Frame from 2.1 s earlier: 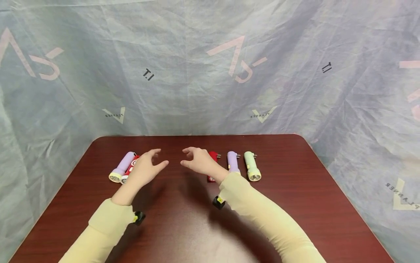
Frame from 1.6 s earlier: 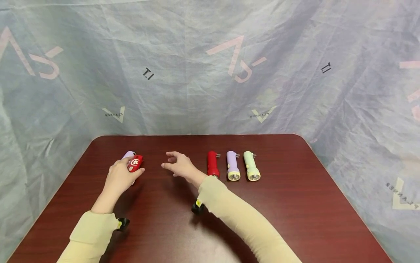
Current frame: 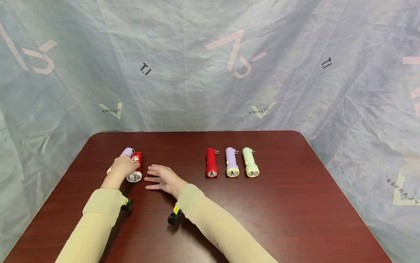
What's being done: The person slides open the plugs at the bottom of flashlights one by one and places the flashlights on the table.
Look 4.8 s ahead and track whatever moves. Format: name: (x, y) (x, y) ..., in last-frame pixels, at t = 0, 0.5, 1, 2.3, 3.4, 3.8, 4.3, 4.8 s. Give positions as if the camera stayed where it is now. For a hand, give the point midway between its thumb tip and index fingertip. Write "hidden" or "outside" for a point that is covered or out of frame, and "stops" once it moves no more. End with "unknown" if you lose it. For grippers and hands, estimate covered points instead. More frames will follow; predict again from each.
red flashlight with white emblem: (136, 167) (139, 167) (143, 165) (162, 162) (177, 161) (180, 161) (183, 162) (188, 165)
left hand: (134, 164) (137, 166) (141, 165) (161, 160) (174, 158) (178, 159) (180, 161) (186, 164)
right hand: (150, 166) (149, 170) (152, 170) (164, 166) (180, 166) (183, 167) (186, 167) (190, 161)

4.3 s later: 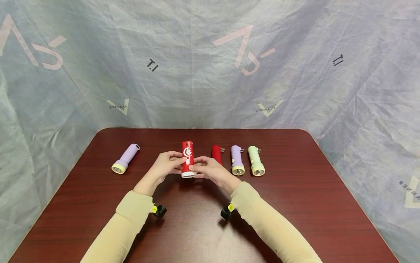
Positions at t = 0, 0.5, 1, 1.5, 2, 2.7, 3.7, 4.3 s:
red flashlight with white emblem: (188, 159) (194, 162) (195, 163) (194, 166) (195, 166) (197, 164) (201, 163) (201, 162)
left hand: (185, 158) (192, 161) (193, 162) (192, 154) (192, 153) (196, 154) (198, 155) (197, 150)
right hand: (191, 164) (195, 159) (196, 159) (195, 162) (195, 162) (199, 155) stops

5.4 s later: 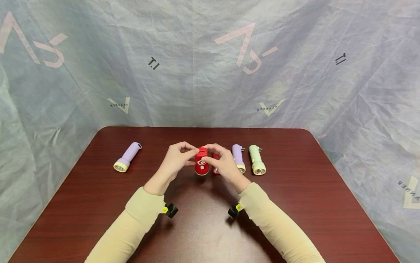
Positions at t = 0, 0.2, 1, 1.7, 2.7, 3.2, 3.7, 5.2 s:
red flashlight with white emblem: (202, 162) (202, 162) (202, 163) (202, 164) (206, 162) (206, 163) (203, 157) (200, 148)
right hand: (202, 153) (202, 154) (202, 155) (201, 156) (208, 147) (208, 148) (207, 152) (204, 151)

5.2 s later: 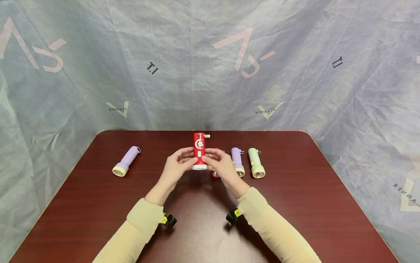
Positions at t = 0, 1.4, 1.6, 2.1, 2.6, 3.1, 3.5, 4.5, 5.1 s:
red flashlight with white emblem: (199, 151) (196, 155) (197, 157) (198, 159) stops
left hand: (196, 154) (193, 158) (194, 160) (195, 161) (195, 162) (196, 163) (194, 163) (149, 147) (124, 152)
right hand: (204, 154) (199, 159) (199, 160) (200, 162) (200, 163) (199, 164) (200, 163) (168, 153) (153, 160)

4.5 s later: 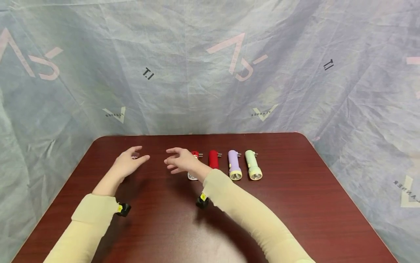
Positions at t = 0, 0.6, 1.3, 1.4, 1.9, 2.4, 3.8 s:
purple flashlight with yellow rim: (133, 156) (133, 156) (127, 167) (127, 167) (136, 169) (144, 169) (153, 164)
left hand: (146, 151) (121, 157) (121, 168) (123, 169) (131, 173) (137, 171) (148, 164)
right hand: (165, 157) (150, 164) (148, 169) (148, 170) (146, 172) (145, 176) (155, 169)

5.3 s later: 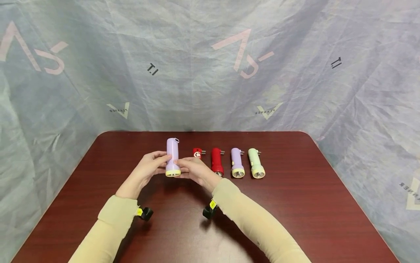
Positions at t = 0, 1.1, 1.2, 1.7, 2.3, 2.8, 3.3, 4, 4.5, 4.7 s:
purple flashlight with yellow rim: (173, 157) (183, 161) (183, 162) (187, 164) (189, 165) (190, 167) (190, 167) (194, 167) stops
left hand: (170, 154) (180, 156) (181, 156) (184, 158) (186, 156) (186, 153) (187, 153) (190, 154) stops
right hand: (174, 163) (185, 162) (186, 161) (189, 159) (191, 159) (191, 162) (193, 161) (195, 153) stops

